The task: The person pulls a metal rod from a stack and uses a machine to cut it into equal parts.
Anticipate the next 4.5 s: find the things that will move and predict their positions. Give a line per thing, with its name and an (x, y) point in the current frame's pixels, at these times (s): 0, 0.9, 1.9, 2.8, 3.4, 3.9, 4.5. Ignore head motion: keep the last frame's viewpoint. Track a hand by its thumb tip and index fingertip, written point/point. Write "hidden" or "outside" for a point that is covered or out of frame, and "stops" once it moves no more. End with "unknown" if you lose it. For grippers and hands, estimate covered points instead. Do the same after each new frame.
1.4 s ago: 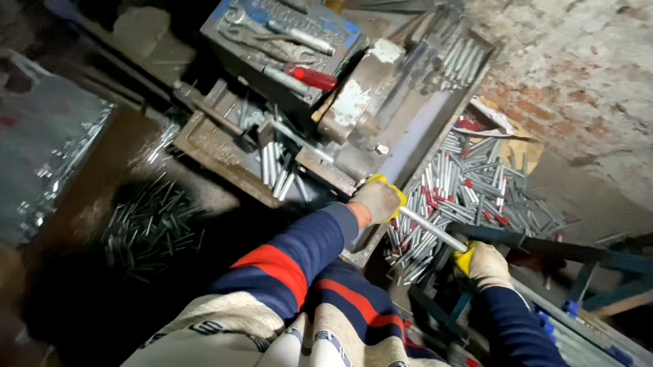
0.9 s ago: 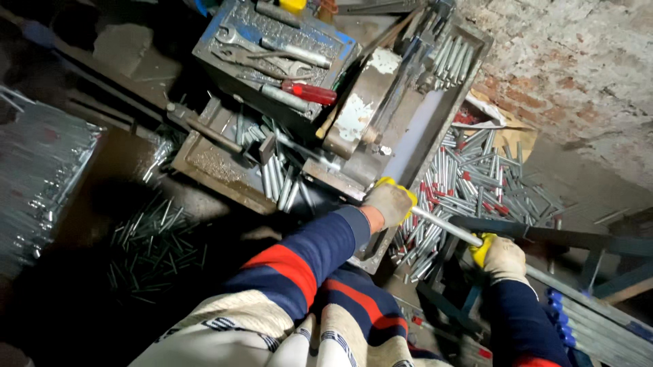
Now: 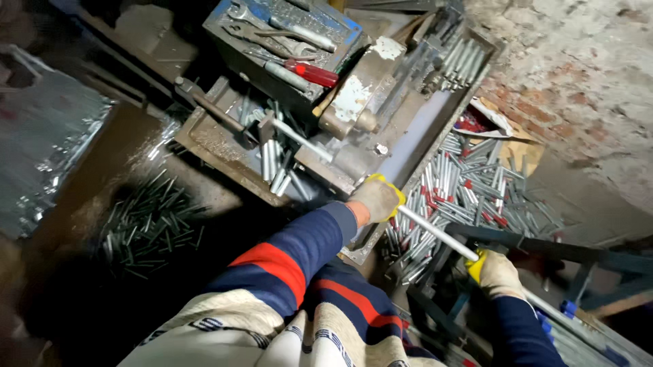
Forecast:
long silver metal rod: (441, 236) (451, 244) (446, 232) (443, 238) (457, 235) (439, 235) (440, 236)
left hand: (396, 210)/(390, 204) (398, 213)/(394, 209) (406, 209)/(401, 206) (399, 209)/(392, 205) (407, 204)/(400, 198) (400, 213)/(392, 204) (386, 232)/(385, 211)
right hand: (474, 264)/(476, 263) (495, 285)/(506, 275) (469, 249)/(472, 250) (474, 266)/(479, 267) (491, 264)/(500, 256) (460, 254)/(465, 255) (474, 257)/(478, 260)

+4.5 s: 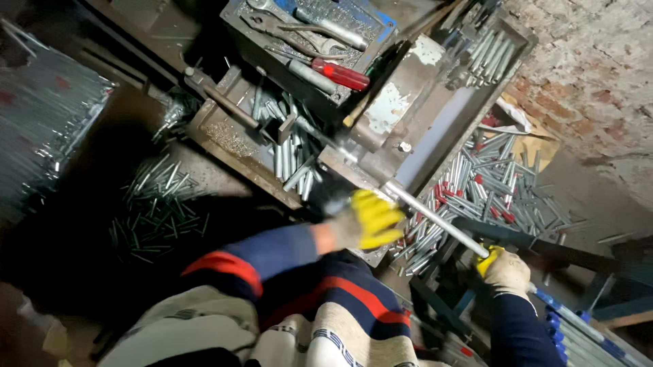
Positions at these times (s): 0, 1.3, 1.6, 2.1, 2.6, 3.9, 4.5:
long silver metal rod: (451, 230) (447, 238) (447, 237) (460, 226) (467, 226) (448, 238) (457, 233)
bunch of short cut metal rod pieces: (291, 163) (283, 161) (287, 163) (303, 174) (212, 204) hidden hidden
left hand: (402, 230)/(402, 210) (279, 171)/(280, 173) (286, 164)/(281, 170) (311, 166)/(293, 169) (215, 194)/(166, 198) (415, 220)/(410, 208) (417, 205)/(414, 206)
right hand: (485, 254)/(488, 255) (472, 269)/(479, 268) (480, 267)/(484, 270) (491, 261)/(502, 252) (496, 261)/(504, 257) (463, 253)/(467, 252) (475, 251)/(479, 251)

